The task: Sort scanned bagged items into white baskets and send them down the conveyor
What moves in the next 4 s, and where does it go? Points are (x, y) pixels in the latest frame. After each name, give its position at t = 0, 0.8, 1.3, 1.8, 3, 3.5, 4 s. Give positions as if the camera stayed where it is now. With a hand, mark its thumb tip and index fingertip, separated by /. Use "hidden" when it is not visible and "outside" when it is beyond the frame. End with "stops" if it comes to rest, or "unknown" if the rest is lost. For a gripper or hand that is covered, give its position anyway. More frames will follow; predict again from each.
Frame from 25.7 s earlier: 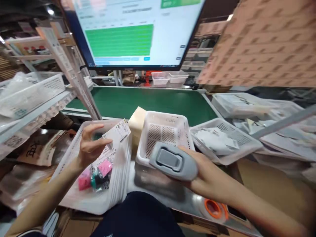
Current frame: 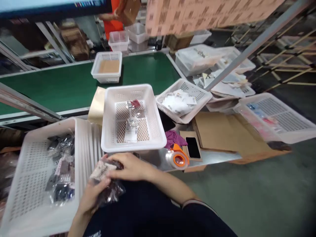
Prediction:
bagged item with pinkish card: (102, 170) (145, 116) (135, 105) stops
bagged dark brown item: (112, 191) (111, 171) (116, 177) (135, 114) stops
left hand: (110, 176)/(105, 158) (100, 187)/(105, 172) (83, 216)/(88, 177) (73, 150)/(63, 144) (71, 190)/(62, 184) (79, 194)/(78, 196) unknown
right hand: (108, 175)/(109, 163) (135, 118)/(137, 125) (106, 200)/(102, 180) (129, 141)/(132, 123) (79, 186)/(82, 175) (81, 188)/(73, 180) (82, 184)/(70, 180)

